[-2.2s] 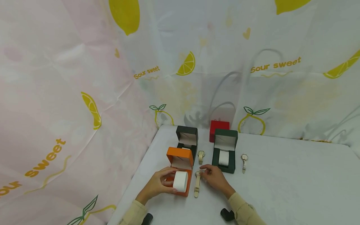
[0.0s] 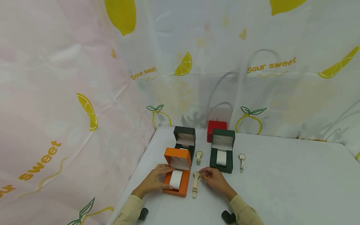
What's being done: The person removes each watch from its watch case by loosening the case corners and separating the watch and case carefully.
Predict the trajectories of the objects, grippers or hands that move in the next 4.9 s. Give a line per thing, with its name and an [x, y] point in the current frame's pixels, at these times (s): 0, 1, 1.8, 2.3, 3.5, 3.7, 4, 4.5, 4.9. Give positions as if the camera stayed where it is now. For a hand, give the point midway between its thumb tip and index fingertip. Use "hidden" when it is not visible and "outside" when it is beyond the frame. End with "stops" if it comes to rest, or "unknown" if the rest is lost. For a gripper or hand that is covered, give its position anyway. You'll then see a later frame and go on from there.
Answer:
red watch case: [217, 128] [217, 128] [217, 128] [217, 128] [216, 128] [218, 127] [223, 124] [236, 113] [250, 122]
right hand: [197, 175] [197, 173] [209, 127] [223, 123] [219, 129] [221, 128] [226, 124] [240, 114] [255, 124]

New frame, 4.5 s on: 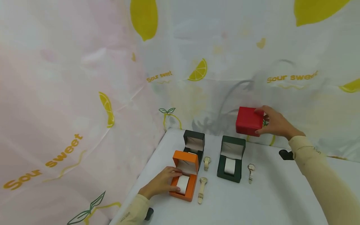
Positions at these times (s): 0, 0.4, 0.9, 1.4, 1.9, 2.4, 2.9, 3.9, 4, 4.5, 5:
red watch case: [250, 121] [265, 131] [256, 172] [237, 190] [231, 194] [231, 193] stops
left hand: [179, 183] [185, 183] [204, 194] [217, 192] [218, 189] stops
right hand: [253, 123] [269, 133] [259, 174] [239, 192] [233, 196] [234, 193] [234, 192] [236, 187] [236, 187] [236, 185] [237, 183]

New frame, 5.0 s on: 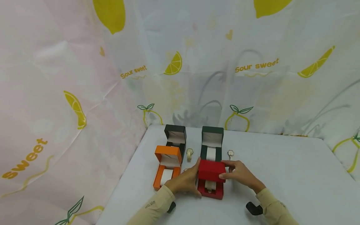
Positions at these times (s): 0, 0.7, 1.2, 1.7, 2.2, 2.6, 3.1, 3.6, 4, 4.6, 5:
left hand: [199, 176] [200, 177] [200, 177] [199, 178] [200, 179] [199, 179] [200, 179] [207, 180] [209, 182] [210, 185] [210, 185]
right hand: [218, 170] [218, 164] [219, 163] [219, 157] stops

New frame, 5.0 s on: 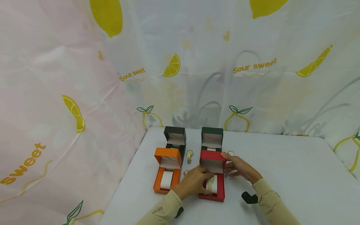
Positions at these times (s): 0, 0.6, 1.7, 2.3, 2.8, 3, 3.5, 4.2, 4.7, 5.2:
right hand: [219, 158] [219, 158] [219, 158] [220, 158] [227, 162] [223, 173] [212, 182] [210, 182] [211, 182] [209, 187]

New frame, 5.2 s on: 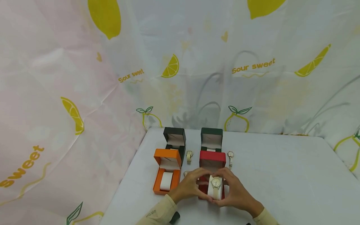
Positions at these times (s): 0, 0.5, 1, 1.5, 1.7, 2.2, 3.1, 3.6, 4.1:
gold watch with cream strap: [217, 185] [216, 182] [217, 183] [218, 184] [218, 184] [219, 184] [226, 181] [230, 180] [232, 185]
right hand: [209, 188] [209, 186] [211, 188] [212, 187] [212, 188] [214, 185] [221, 177] [226, 175] [229, 173]

